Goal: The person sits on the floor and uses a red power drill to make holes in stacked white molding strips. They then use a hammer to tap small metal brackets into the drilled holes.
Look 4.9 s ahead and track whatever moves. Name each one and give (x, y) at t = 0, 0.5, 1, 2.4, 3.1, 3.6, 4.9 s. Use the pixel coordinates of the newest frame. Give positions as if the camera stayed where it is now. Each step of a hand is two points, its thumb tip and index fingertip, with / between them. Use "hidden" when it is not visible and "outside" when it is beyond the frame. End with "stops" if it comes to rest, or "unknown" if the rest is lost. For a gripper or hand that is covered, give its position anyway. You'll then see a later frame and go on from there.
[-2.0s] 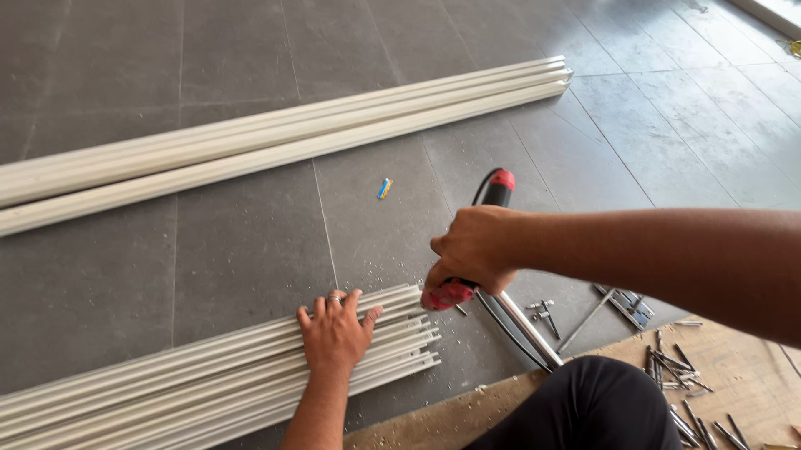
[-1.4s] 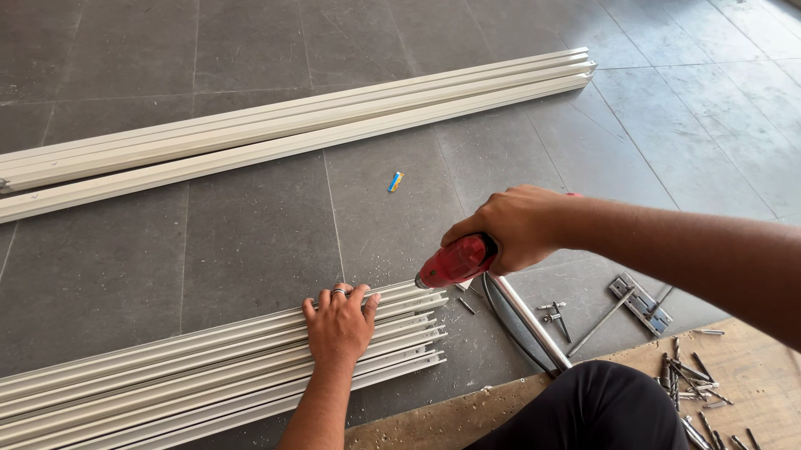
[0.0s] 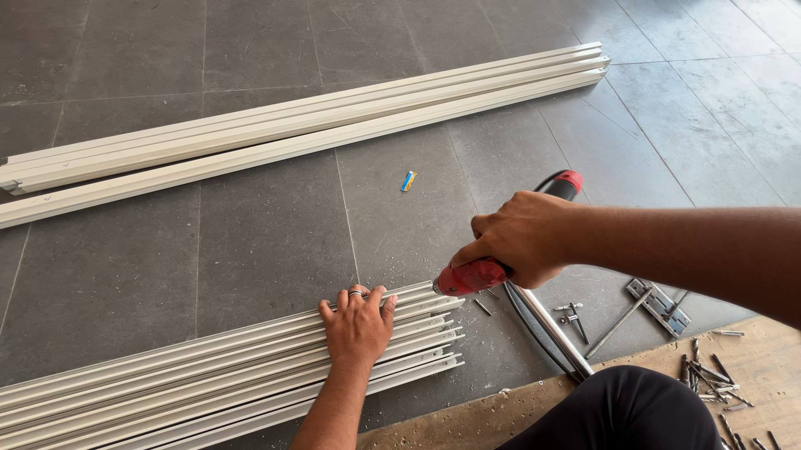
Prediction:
red power drill: (498, 252) (487, 241) (478, 241) (587, 233) (647, 364) stops
stack of white molding strips: (230, 378) (230, 378) (230, 378) (230, 378) (230, 378) (230, 378) (171, 407)
left hand: (393, 299)/(380, 292) (391, 298)/(377, 290) (390, 298)/(376, 293) (386, 302)/(367, 286) (374, 305)/(361, 294) (372, 301)/(359, 294) (359, 393)/(334, 366)
right hand: (511, 268)/(455, 266) (502, 266)/(441, 271) (500, 258)/(439, 271) (601, 261)/(559, 206) (653, 386)/(647, 354) (648, 354)/(662, 316) (435, 375)/(445, 334)

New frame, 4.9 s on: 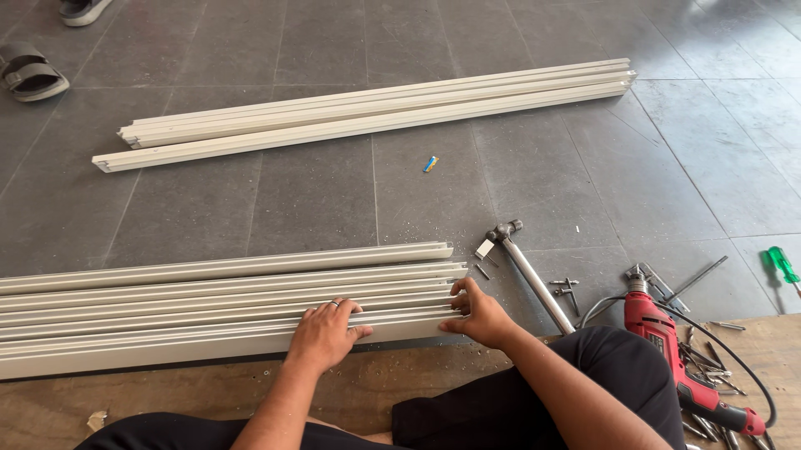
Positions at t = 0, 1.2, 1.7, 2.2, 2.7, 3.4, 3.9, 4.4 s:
left hand: (372, 330)/(355, 309) (377, 345)/(348, 316) (355, 314)/(337, 286) (352, 315)/(336, 290) (349, 315)/(340, 297) (362, 326)/(348, 294) (358, 313)/(346, 303) (348, 310)/(343, 301)
right hand: (440, 325)/(453, 294) (453, 296)/(463, 287) (443, 303)/(448, 275) (440, 308)/(449, 288) (440, 309)/(450, 289) (438, 301)/(448, 309) (443, 298)/(447, 287) (447, 281)/(457, 288)

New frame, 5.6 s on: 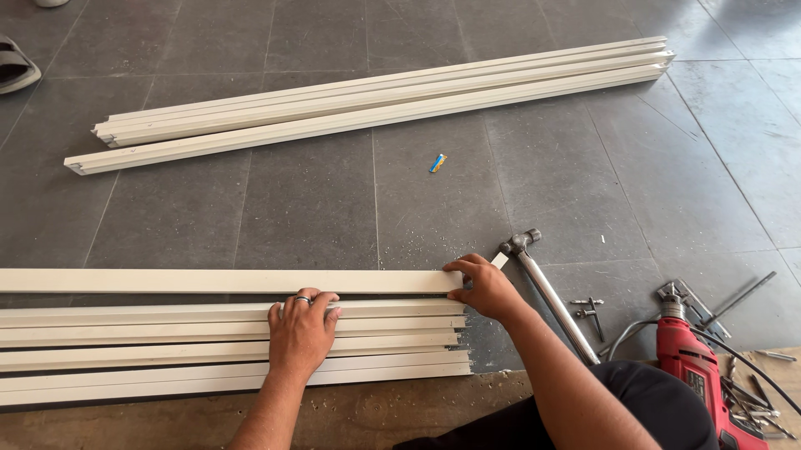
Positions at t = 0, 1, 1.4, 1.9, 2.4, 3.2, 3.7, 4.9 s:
red power drill: (692, 373) (692, 373) (692, 373) (702, 373) (775, 321) (522, 382) (539, 380) (529, 377)
stack of white molding strips: (232, 335) (247, 336) (256, 334) stops
left hand: (339, 312)/(334, 299) (350, 295)/(330, 275) (379, 317)/(355, 273) (405, 367)/(388, 304) (393, 363)/(393, 294) (410, 368)/(400, 307) stops
right hand: (450, 300)/(445, 269) (404, 371)/(389, 309) (596, 311)/(596, 276) (683, 421)/(716, 355) (761, 305)/(763, 249) (561, 386)/(541, 314) (579, 387)/(554, 321) (575, 376)/(560, 317)

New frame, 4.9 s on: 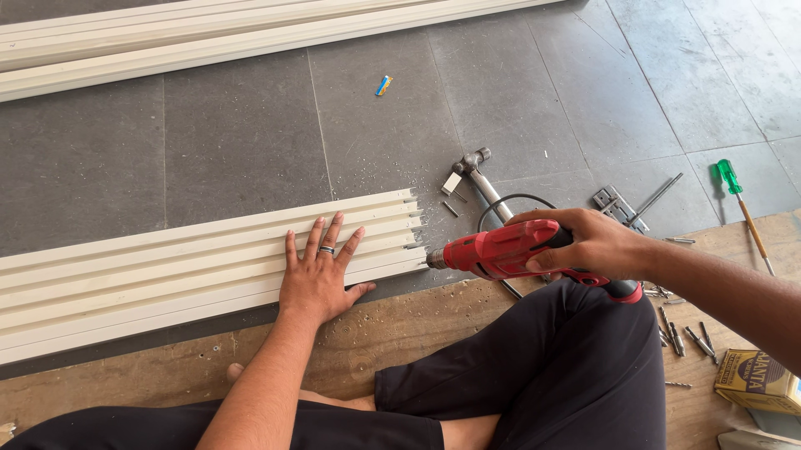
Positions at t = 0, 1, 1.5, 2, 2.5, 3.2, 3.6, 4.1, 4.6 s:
red power drill: (517, 250) (443, 262) (406, 251) (410, 245) (418, 231) (433, 223) (450, 213) (457, 210) (437, 205)
right hand: (528, 268)/(511, 222) (487, 287)/(453, 245) (483, 262)/(432, 233) (489, 266)/(418, 254) (480, 261)/(424, 248) (494, 255)/(436, 244) (498, 252)/(456, 204) (498, 246)/(467, 197) (487, 245)/(451, 204)

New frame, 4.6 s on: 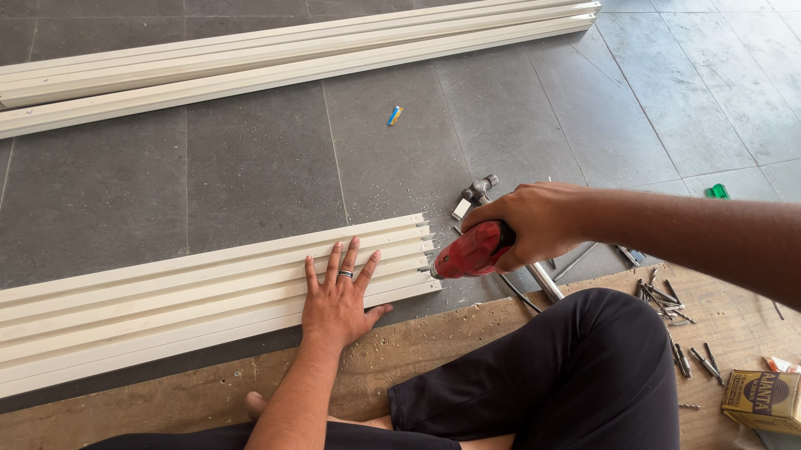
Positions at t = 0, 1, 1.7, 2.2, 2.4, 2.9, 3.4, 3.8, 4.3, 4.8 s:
red power drill: (482, 246) (477, 244) (474, 243) (480, 240) (487, 239) (480, 234) (479, 222) (479, 227) (473, 231) (463, 236)
right hand: (507, 272)/(467, 232) (500, 257)/(449, 256) (491, 267)/(442, 248) (500, 261)/(447, 248) (515, 254)/(447, 271) (500, 250)/(444, 244) (504, 245)/(464, 203) (504, 250)/(468, 206) (498, 257)/(459, 210) (490, 262)/(450, 226)

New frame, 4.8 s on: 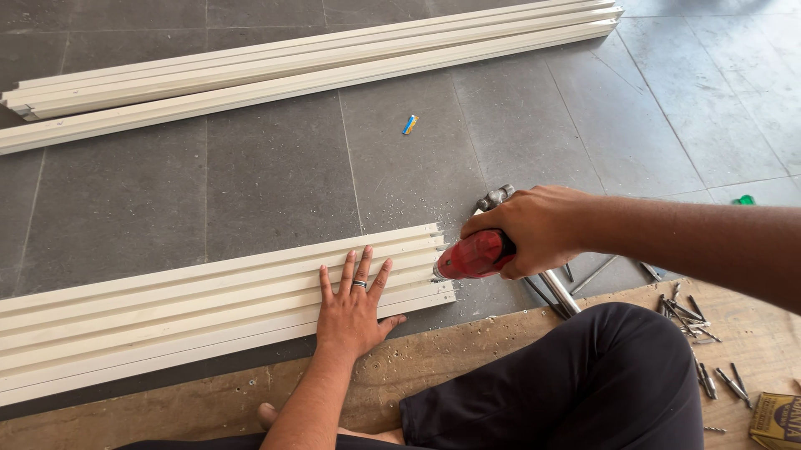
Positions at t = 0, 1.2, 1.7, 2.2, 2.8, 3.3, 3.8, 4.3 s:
red power drill: (484, 251) (471, 240) (498, 213) (506, 228) (500, 226) (487, 215) (487, 216) (491, 209)
stack of white molding strips: (223, 306) (223, 306) (223, 306) (245, 308) stops
left hand: (406, 320)/(390, 262) (408, 321)/(390, 260) (410, 306)/(381, 259) (403, 265)/(376, 238) (403, 263)/(375, 236) stops
right hand: (512, 279)/(470, 241) (493, 262)/(443, 241) (525, 241)/(483, 192) (527, 252)/(492, 207) (517, 241)/(459, 235) (505, 230)/(449, 238) (504, 244)/(460, 215) (516, 235)/(475, 197)

